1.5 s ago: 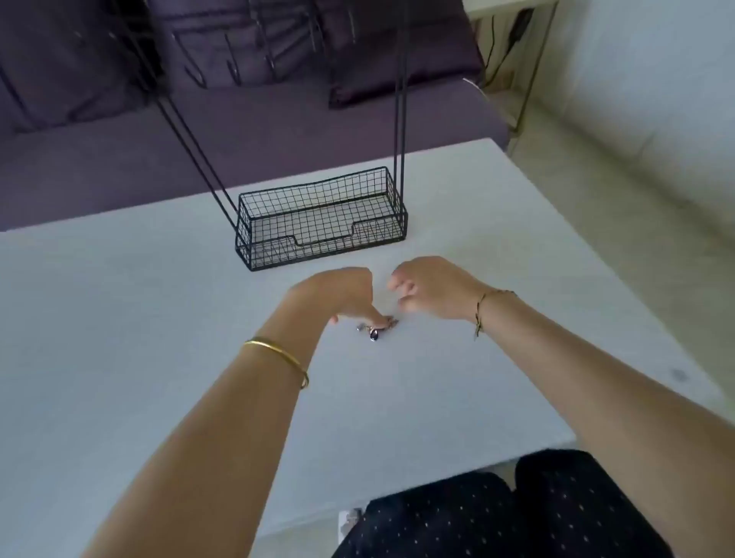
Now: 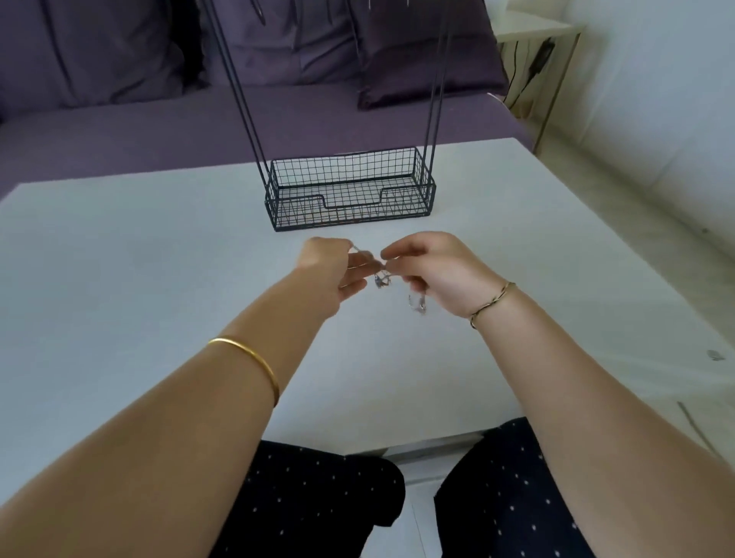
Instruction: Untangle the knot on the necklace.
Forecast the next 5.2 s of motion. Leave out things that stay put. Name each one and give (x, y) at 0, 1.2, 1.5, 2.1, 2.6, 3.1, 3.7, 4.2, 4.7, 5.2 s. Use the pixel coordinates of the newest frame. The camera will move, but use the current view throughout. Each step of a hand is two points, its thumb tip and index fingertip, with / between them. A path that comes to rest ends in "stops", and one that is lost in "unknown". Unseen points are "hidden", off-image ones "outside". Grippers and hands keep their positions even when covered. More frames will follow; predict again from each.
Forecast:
tangled silver necklaces with pendants: (387, 276) (372, 270) (365, 268) (369, 265) (366, 261) (351, 280) (353, 272) (357, 267) (355, 264) (354, 259)
left hand: (349, 251)/(363, 248) (328, 289)/(338, 278) (318, 290)/(329, 286) (321, 262)/(349, 248) (371, 256)/(369, 258) (348, 245)/(357, 258) (354, 238)/(362, 259) (354, 242)/(365, 264) (356, 243)/(359, 257) (345, 259)/(353, 262)
right hand: (390, 270)/(384, 261) (419, 246)/(420, 244) (422, 233)/(422, 231) (408, 244)/(410, 244) (405, 234)/(406, 233) (387, 250)/(384, 243) (358, 255)/(358, 258) (371, 244)/(373, 246) (376, 244)/(375, 245) (397, 229)/(395, 231)

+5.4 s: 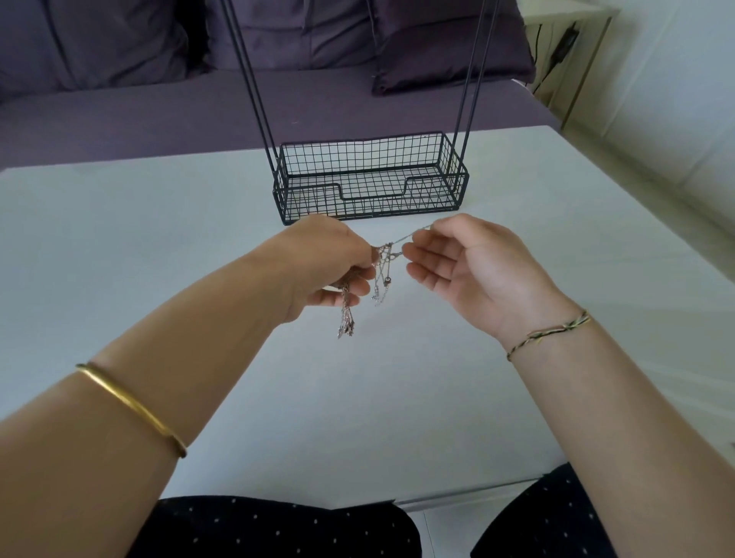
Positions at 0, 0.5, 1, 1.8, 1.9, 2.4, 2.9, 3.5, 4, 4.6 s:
tangled silver necklaces with pendants: (380, 262) (376, 269) (386, 263) (393, 264) (390, 266) (381, 275) (369, 271) (370, 268) (368, 264) (369, 245)
left hand: (369, 259)/(377, 263) (358, 250)/(375, 241) (376, 252)/(384, 250) (391, 252)/(391, 252) (390, 252)/(387, 256) (378, 263)/(387, 269) (380, 245)/(385, 250) (372, 226)/(374, 247) (364, 231)/(365, 246) (354, 188)/(358, 204)
right hand: (427, 224)/(429, 225) (385, 255)/(386, 250) (413, 232)/(409, 233) (424, 231)/(420, 238) (423, 232)/(417, 240) (412, 233)/(410, 242) (406, 248)/(403, 254) (400, 252)/(400, 257) (412, 256)/(416, 258) (408, 262)/(408, 266)

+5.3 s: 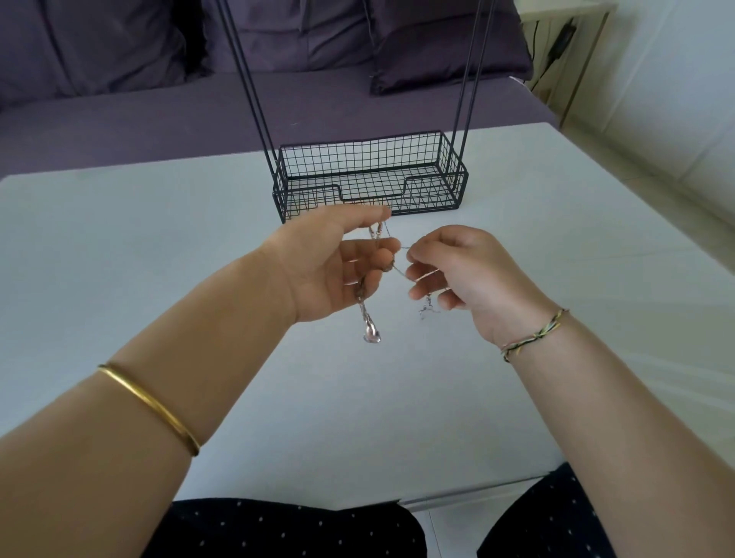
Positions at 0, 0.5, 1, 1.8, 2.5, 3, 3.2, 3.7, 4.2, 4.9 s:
tangled silver necklaces with pendants: (380, 265) (391, 287) (401, 289) (374, 307) (382, 309) (387, 306) (388, 305) (391, 304) (393, 301) (399, 319)
left hand: (398, 214)/(399, 218) (411, 229)/(421, 233) (358, 234)/(371, 236) (365, 219)/(385, 222) (365, 224)/(373, 245) (368, 233)/(369, 247) (369, 234)/(369, 247) (394, 242)/(391, 244) (384, 241)/(380, 243) (416, 317)/(419, 308)
right hand: (415, 250)/(409, 256) (396, 245)/(399, 253) (431, 237)/(432, 239) (411, 256)/(403, 245) (378, 256)/(383, 257) (399, 242)/(398, 255) (402, 240)/(402, 255) (402, 237)/(400, 250) (386, 248)/(388, 245) (413, 217)/(413, 217)

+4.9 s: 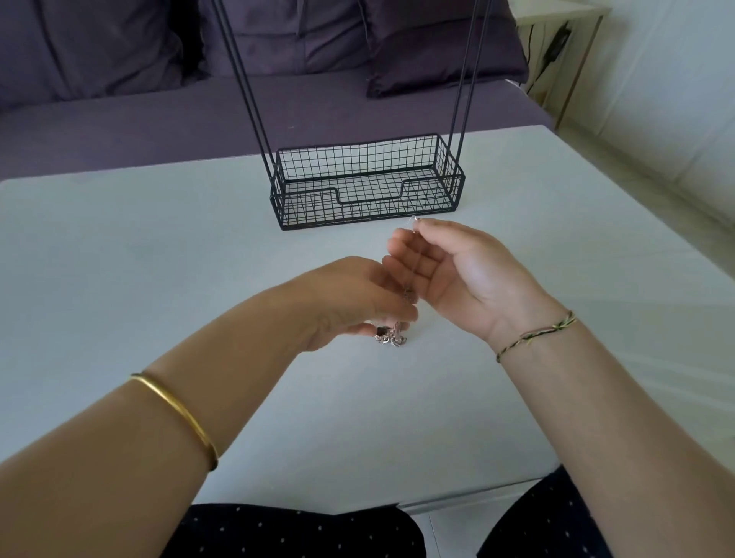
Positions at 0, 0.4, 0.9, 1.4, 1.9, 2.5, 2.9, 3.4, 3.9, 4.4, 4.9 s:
tangled silver necklaces with pendants: (397, 322) (387, 321) (378, 281) (384, 271) (376, 280) (388, 268) (381, 272) (386, 271) (379, 275) (378, 280) (381, 283)
left hand: (415, 320)/(417, 311) (411, 310)/(409, 292) (396, 273)/(395, 274) (372, 253)/(384, 259) (380, 244)/(390, 255) (376, 238)/(381, 246) (371, 247)/(381, 261) (374, 249)/(370, 257) (362, 255)/(365, 260) (370, 252)/(374, 257) (380, 245)/(378, 261)
right hand: (411, 221)/(410, 220) (432, 210)/(443, 207) (455, 213)/(464, 204) (435, 254)/(428, 240) (404, 251)/(401, 241) (395, 245)/(393, 249) (406, 236)/(405, 243) (407, 222)/(417, 264) (424, 242)/(423, 240) (401, 258)/(395, 256) (378, 248)/(381, 254)

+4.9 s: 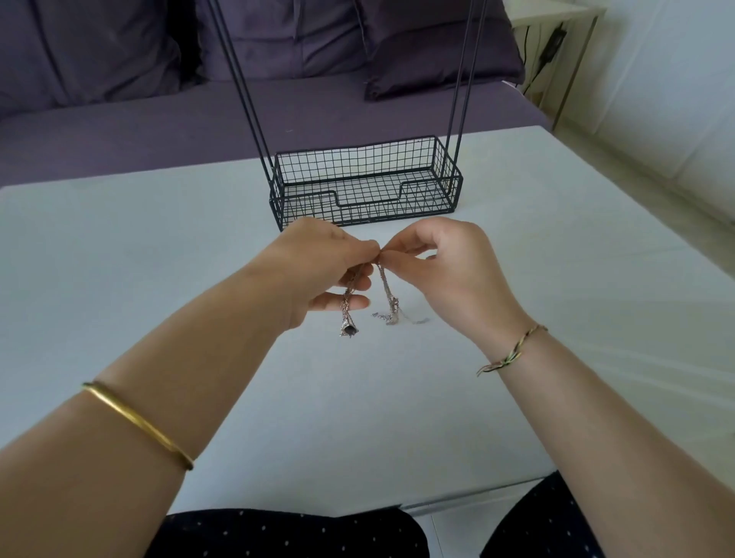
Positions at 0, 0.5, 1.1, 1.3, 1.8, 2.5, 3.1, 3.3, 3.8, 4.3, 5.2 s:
tangled silver necklaces with pendants: (380, 285) (374, 284) (373, 286) (378, 286) (377, 283) (387, 286) (397, 274) (397, 272) (384, 273) (380, 286) (370, 289)
left hand: (379, 248)/(378, 263) (372, 261)/(373, 267) (371, 255)/(366, 255) (371, 256)/(369, 254) (361, 269)/(363, 277) (366, 269)/(374, 284) (386, 242)/(380, 259) (386, 257)/(380, 279) (364, 265)/(359, 272) (362, 302)/(364, 298) (364, 261)/(384, 240)
right hand: (377, 250)/(380, 256) (386, 249)/(383, 263) (389, 256)/(391, 244) (397, 261)/(392, 245) (408, 249)/(417, 237) (422, 225)/(417, 232) (424, 235)/(420, 255) (414, 241)/(419, 244) (424, 247)/(426, 257) (452, 257)/(444, 265) (368, 264)/(369, 277)

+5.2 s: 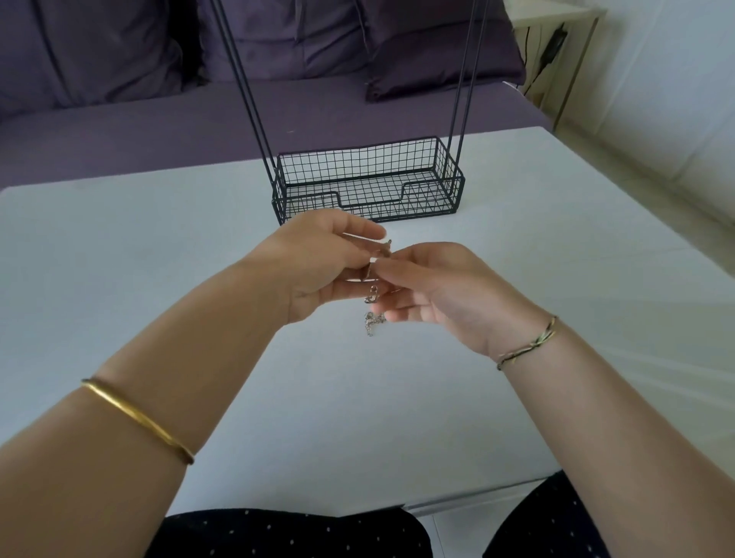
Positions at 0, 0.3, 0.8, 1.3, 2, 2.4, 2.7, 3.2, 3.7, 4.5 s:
tangled silver necklaces with pendants: (373, 290) (373, 293) (372, 296) (396, 284) (407, 285) (407, 291) (404, 294) (403, 281) (419, 271) (410, 283)
left hand: (367, 262)/(388, 240) (365, 264)/(392, 236) (366, 258)/(387, 239) (340, 254)/(372, 255) (398, 262)/(396, 262) (400, 279)/(397, 271) (395, 271)/(392, 262) (386, 256)/(383, 256) (382, 277)/(380, 280) (410, 265)/(407, 262)
right hand: (372, 265)/(372, 278) (385, 267)/(376, 262) (381, 276)/(371, 265) (397, 249)/(397, 259) (406, 234)/(402, 253) (409, 233)/(403, 246) (398, 236)/(397, 244) (405, 261)/(397, 255) (420, 229)/(414, 226) (416, 227)/(406, 223)

